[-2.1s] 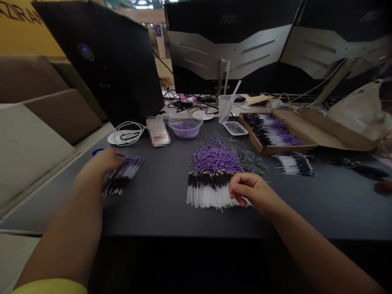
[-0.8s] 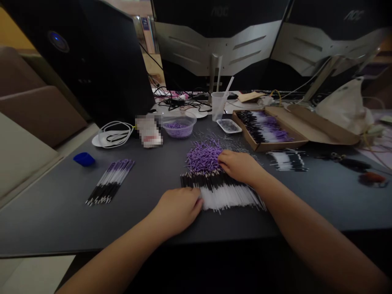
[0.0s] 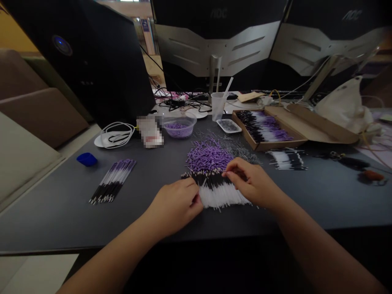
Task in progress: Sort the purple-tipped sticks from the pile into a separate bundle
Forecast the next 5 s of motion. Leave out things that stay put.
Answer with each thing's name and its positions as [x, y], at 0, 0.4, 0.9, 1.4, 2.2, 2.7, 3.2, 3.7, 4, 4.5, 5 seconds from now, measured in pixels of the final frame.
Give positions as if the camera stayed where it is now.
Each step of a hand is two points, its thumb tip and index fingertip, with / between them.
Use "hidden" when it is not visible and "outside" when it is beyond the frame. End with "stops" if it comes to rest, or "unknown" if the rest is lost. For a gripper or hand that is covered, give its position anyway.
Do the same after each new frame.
clear pen refill with black end: [203, 184] [206, 189] hidden hidden [208, 186] [211, 188] [209, 185] [209, 190] [207, 190] [203, 178] [202, 182]
short purple plastic tip: [224, 174] [211, 186] [211, 192] [209, 190] [228, 172] [229, 179] [223, 179] [215, 190] [211, 191] [214, 177] hidden
left hand: [197, 197]/[194, 202] [203, 206]/[205, 210] [214, 214]/[219, 206] [211, 208]/[218, 205] [202, 191]/[209, 187] [203, 192]/[208, 188] [203, 192]/[210, 188] [201, 195]/[207, 195] [200, 194]/[205, 197] [195, 183]/[199, 180] [200, 190]/[204, 181]
right hand: [229, 175]/[226, 175] [219, 189]/[212, 187] [213, 193]/[212, 193] [209, 190]/[209, 189] [221, 175]/[224, 177] [217, 184]/[221, 182] [216, 182]/[212, 183] [216, 189]/[217, 201] [212, 191]/[210, 202] [260, 168]/[255, 170] [263, 169]/[260, 172]

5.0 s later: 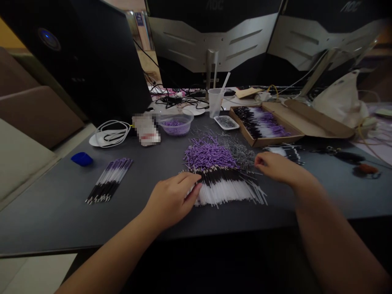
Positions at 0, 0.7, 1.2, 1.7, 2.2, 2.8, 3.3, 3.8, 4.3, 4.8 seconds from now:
clear pen refill with black end: [200, 179] [203, 176] [204, 174] [206, 175] [206, 176] [199, 170] [156, 171] [100, 175] [96, 179] [92, 184]
short purple plastic tip: hidden hidden hidden hidden hidden [181, 169] [143, 145] hidden hidden hidden
small metal spring: hidden [252, 164] [223, 166] [223, 167] [211, 172] hidden hidden hidden hidden hidden
left hand: [197, 187]/[201, 178] [193, 186]/[204, 177] [195, 187]/[205, 176] [195, 189]/[205, 177] [197, 189]/[206, 176] [179, 170]/[177, 168] [141, 142]/[137, 136] [112, 158]/[111, 156] unknown
right hand: [260, 165]/[258, 168] [255, 165]/[255, 167] [228, 160]/[228, 161] [227, 161]/[228, 161] [217, 176]/[212, 170] [221, 171]/[221, 172] [216, 188]/[214, 190] [214, 190]/[213, 194] [216, 181]/[217, 184] [235, 164]/[234, 167]

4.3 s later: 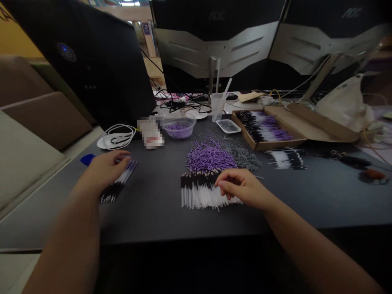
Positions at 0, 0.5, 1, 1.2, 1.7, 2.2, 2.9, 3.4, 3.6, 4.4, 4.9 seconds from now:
clear pen refill with black end: hidden hidden [177, 182] [177, 182] [176, 180] [176, 180] [166, 199] [160, 200] [160, 200] [160, 205] [187, 173]
right hand: [217, 183]/[218, 187] [236, 168]/[236, 170] [239, 170]/[236, 170] [236, 166]/[234, 165] [233, 164]/[233, 164] [235, 163]/[236, 165] [239, 168]/[240, 169] [239, 169]/[240, 170] [239, 169]/[240, 171] [239, 168]/[241, 170] [232, 172]/[227, 165]

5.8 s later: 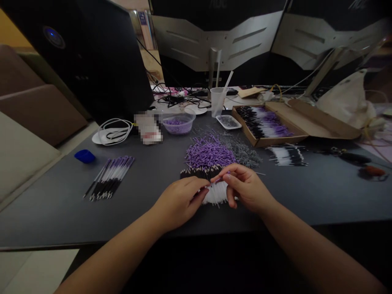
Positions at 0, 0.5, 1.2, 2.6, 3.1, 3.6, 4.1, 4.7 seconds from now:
clear pen refill with black end: [208, 185] [207, 187] [207, 188] [201, 177] [207, 177] [211, 180] [211, 180] [216, 189]
short purple plastic tip: [219, 179] [219, 179] [212, 187] hidden hidden hidden hidden hidden
small metal spring: hidden hidden hidden [249, 159] [240, 159] [232, 167] [230, 169] [220, 189]
left hand: [207, 192]/[212, 187] [207, 192]/[213, 188] [204, 192]/[207, 194] [199, 190]/[208, 183] [199, 190]/[210, 182] [198, 190]/[211, 180] [197, 190]/[210, 179] [208, 197]/[214, 190]
right hand: [223, 174]/[222, 177] [222, 177]/[220, 178] [215, 186]/[210, 188] [250, 160]/[251, 162] [245, 159]/[248, 159] [241, 165]/[245, 165] [238, 168]/[241, 167] [221, 189]/[222, 191]

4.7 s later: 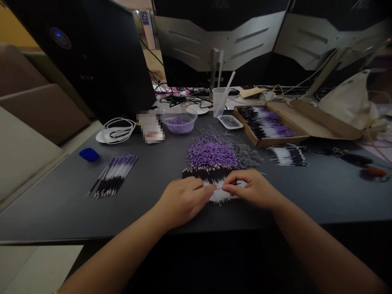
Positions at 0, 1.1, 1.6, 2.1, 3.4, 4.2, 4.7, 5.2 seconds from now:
clear pen refill with black end: [218, 188] [192, 184] [104, 161] [104, 173] hidden hidden hidden hidden
short purple plastic tip: hidden hidden hidden hidden hidden hidden [231, 169] [225, 176]
left hand: [210, 195]/[216, 188] [184, 163]/[182, 156] [109, 148]/[110, 144] [113, 158]/[113, 155] [167, 194]/[167, 178] [182, 186]/[178, 190] [181, 186]/[176, 188] [176, 189]/[171, 191]
right hand: [222, 188]/[224, 190] [230, 205]/[226, 202] [230, 199]/[227, 199] [227, 204]/[224, 204] [241, 160]/[242, 164] [233, 160]/[235, 163] [232, 172]/[233, 176] [226, 179]/[228, 182]

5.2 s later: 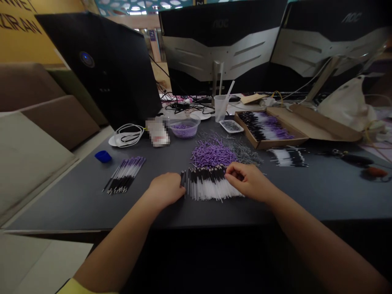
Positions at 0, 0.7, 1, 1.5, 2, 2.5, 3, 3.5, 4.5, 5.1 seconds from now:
clear pen refill with black end: [183, 179] [182, 179] [182, 179] [182, 172] [202, 177] [204, 183] [207, 180] [208, 181] [212, 195] [211, 188]
short purple plastic tip: [226, 173] [227, 175] [224, 178] [224, 177] [216, 181] [216, 185] [218, 173] [220, 170] [217, 194] [216, 185]
left hand: [181, 187]/[176, 189] [179, 188]/[175, 190] [178, 188]/[175, 189] [175, 180]/[175, 179] [200, 180]/[207, 174] [205, 184]/[205, 182] [204, 182]/[198, 188] [204, 184]/[200, 189] [209, 198]/[206, 204] [205, 192]/[201, 196]
right hand: [226, 176]/[228, 179] [226, 178]/[228, 181] [223, 181]/[224, 183] [224, 180]/[225, 181] [218, 183]/[218, 181] [217, 189]/[217, 188] [217, 174]/[220, 174] [217, 169]/[221, 171] [218, 191]/[216, 193] [216, 186]/[215, 188]

